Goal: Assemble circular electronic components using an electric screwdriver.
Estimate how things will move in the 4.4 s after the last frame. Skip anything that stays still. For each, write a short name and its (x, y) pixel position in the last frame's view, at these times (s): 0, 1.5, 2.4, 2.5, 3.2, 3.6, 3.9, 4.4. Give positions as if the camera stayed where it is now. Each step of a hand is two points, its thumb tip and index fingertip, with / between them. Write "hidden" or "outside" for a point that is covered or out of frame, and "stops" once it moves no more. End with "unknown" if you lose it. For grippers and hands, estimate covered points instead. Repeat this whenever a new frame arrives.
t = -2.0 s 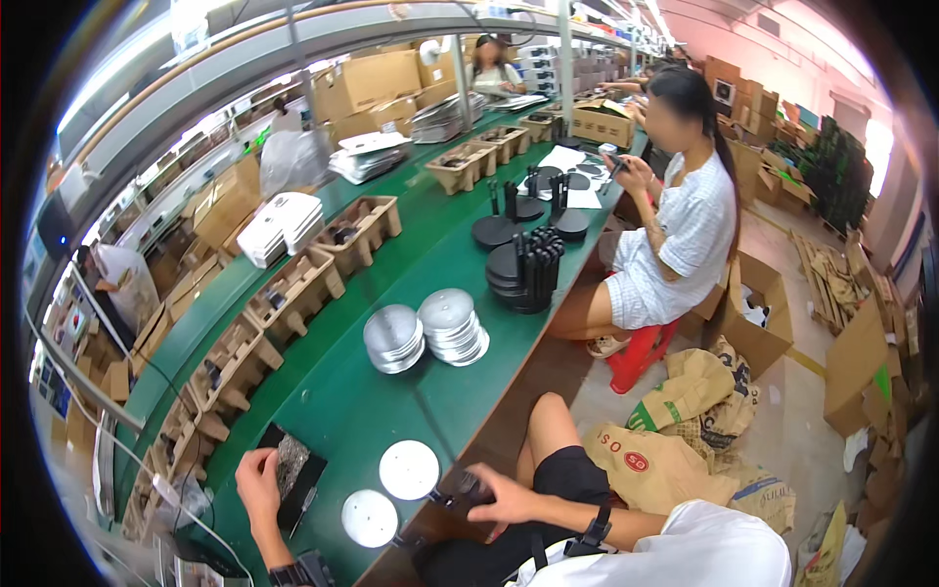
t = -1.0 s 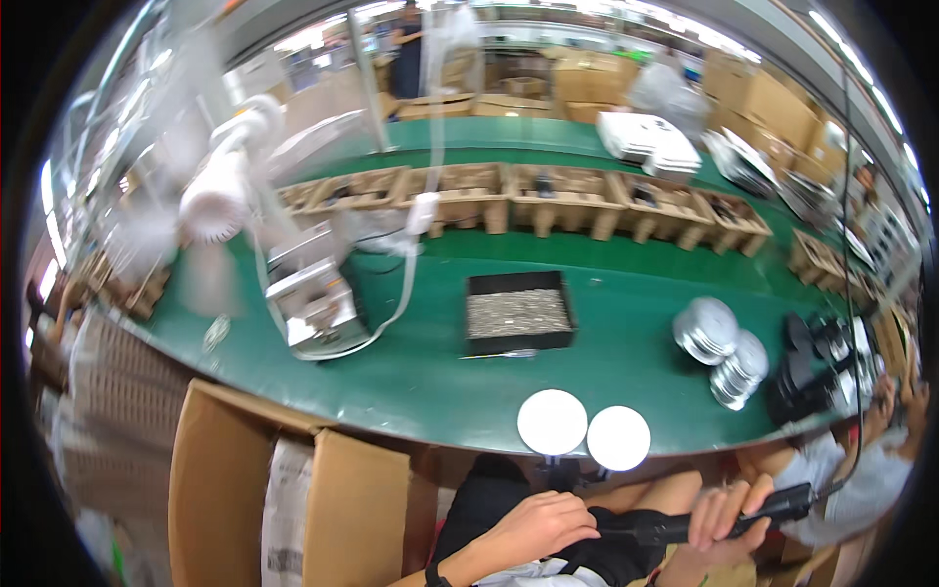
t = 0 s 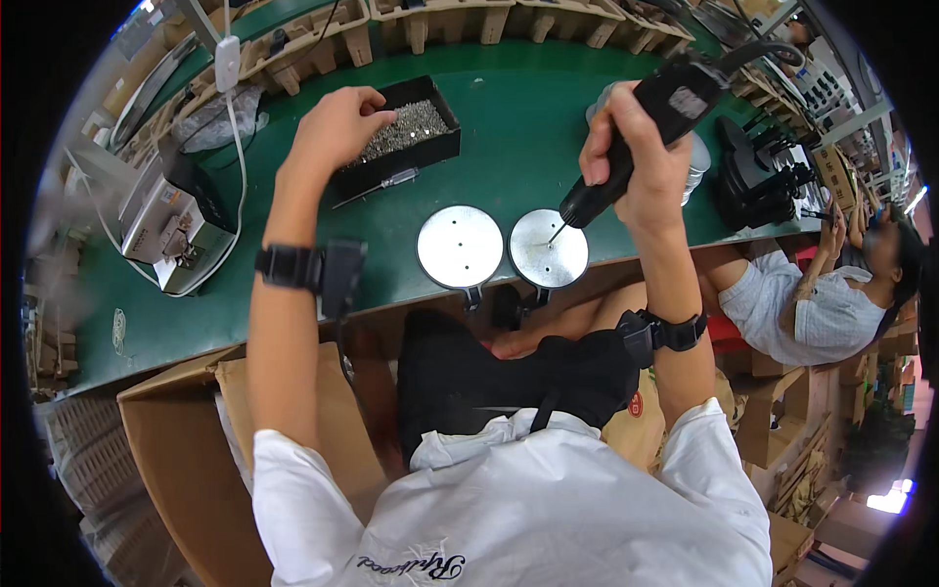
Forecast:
black electric screwdriver: (643, 135) (731, 270) (672, 157) (680, 167) (808, 293) (792, 297) (765, 263) (606, 156)
left hand: (391, 113)/(376, 106) (567, 301)/(564, 291) (393, 115)/(386, 114) (395, 110)/(387, 108) (530, 323)/(531, 307) (535, 343)/(548, 324) (530, 341)/(540, 326) (499, 292)/(464, 227)
right hand: (608, 95)/(603, 110) (866, 273)/(831, 218) (651, 126)/(640, 141) (654, 139)/(646, 154) (817, 337)/(776, 283) (814, 349)/(770, 296) (755, 296)/(723, 256) (572, 119)/(561, 116)

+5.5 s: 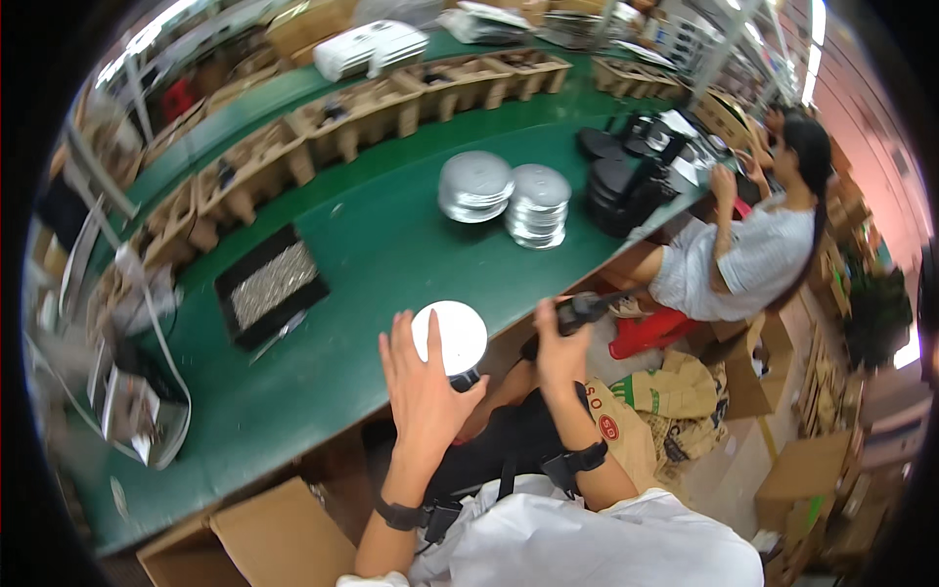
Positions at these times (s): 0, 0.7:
round base with fitted metal plate: (449, 338) (534, 363)
left hand: (480, 386)/(444, 313) (519, 416)/(503, 348)
right hand: (542, 307)/(562, 301) (544, 372)/(557, 352)

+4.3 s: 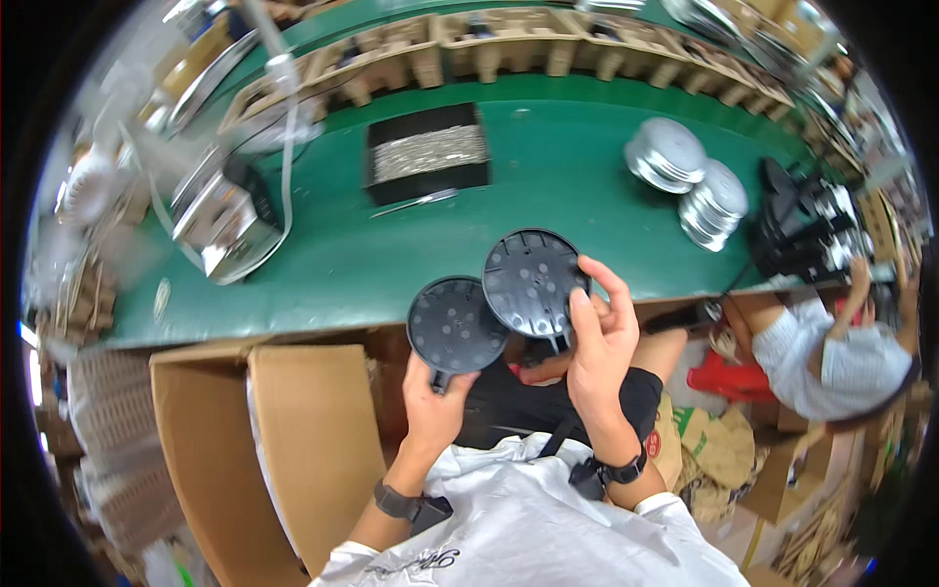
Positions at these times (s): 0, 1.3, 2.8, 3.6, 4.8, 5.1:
black round plastic base: (458, 324) (442, 278) (451, 274) (451, 274) (442, 286) (445, 286)
silver metal disc: hidden hidden hidden (654, 149) (436, 281) (441, 281)
left hand: (470, 367)/(459, 350) (498, 321)/(467, 266) (529, 321)/(528, 286) (520, 330)/(504, 250) (480, 330)/(437, 278) (483, 329)/(437, 277)
right hand: (564, 296)/(572, 264) (554, 235)/(551, 227) (587, 291)/(564, 255) (655, 167)/(663, 141) (477, 315)/(460, 262) (480, 318)/(466, 261)

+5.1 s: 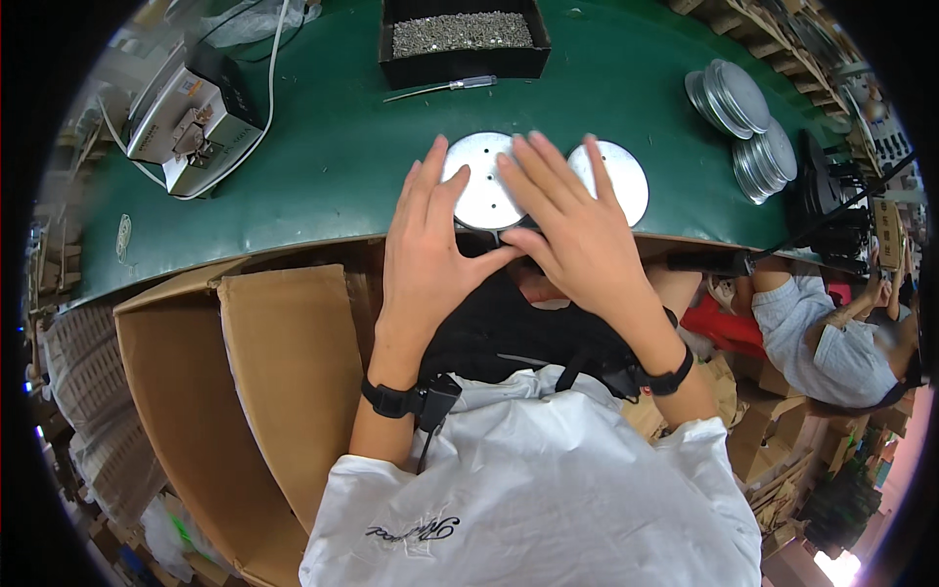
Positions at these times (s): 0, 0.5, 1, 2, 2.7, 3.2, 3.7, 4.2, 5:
black electric screwdriver: (707, 261) (707, 261) (707, 261) (673, 266) (655, 259) (804, 372) (801, 387) (863, 381) (757, 113)
left hand: (514, 243)/(465, 175) (515, 253)/(501, 180) (505, 247)/(454, 160) (419, 36)/(419, 26) outside (559, 193)/(563, 168) (575, 307)/(594, 292) (536, 306)/(546, 305) (460, 40)/(449, 24)
right hand: (515, 230)/(507, 159) (746, 262)/(772, 258) (505, 256)/(514, 180) (669, 261)/(683, 250) (623, 263)/(630, 249) (871, 455)/(880, 401) (812, 477)/(839, 459) (851, 450)/(857, 366) (742, 52)/(720, 61)

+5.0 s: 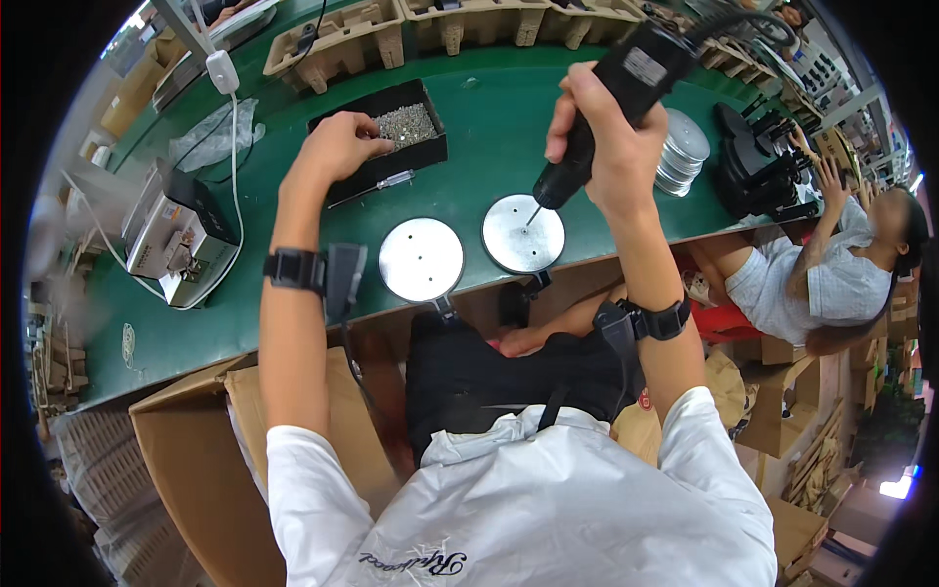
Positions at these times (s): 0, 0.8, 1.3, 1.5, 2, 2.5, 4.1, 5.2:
black electric screwdriver: (613, 114) (609, 173) (746, 278) (746, 318) (696, 313) (589, 236) (358, 132) (578, 209)
silver metal disc: (421, 258) (421, 258) (421, 258) (421, 258) (421, 258) (421, 258) (426, 264) (437, 248)
left hand: (381, 135)/(371, 122) (377, 114)/(372, 108) (487, 277)/(487, 267) (536, 345)/(524, 337) (512, 354)/(503, 348) (510, 363)/(505, 358) (472, 310)/(398, 220) (485, 292)/(418, 214)
right hand: (573, 70)/(565, 85) (610, 240)/(594, 195) (815, 288)/(795, 251) (814, 334)/(786, 288) (755, 312)/(716, 276) (558, 257)/(543, 246) (315, 145)/(305, 142) (680, 138)/(633, 129)

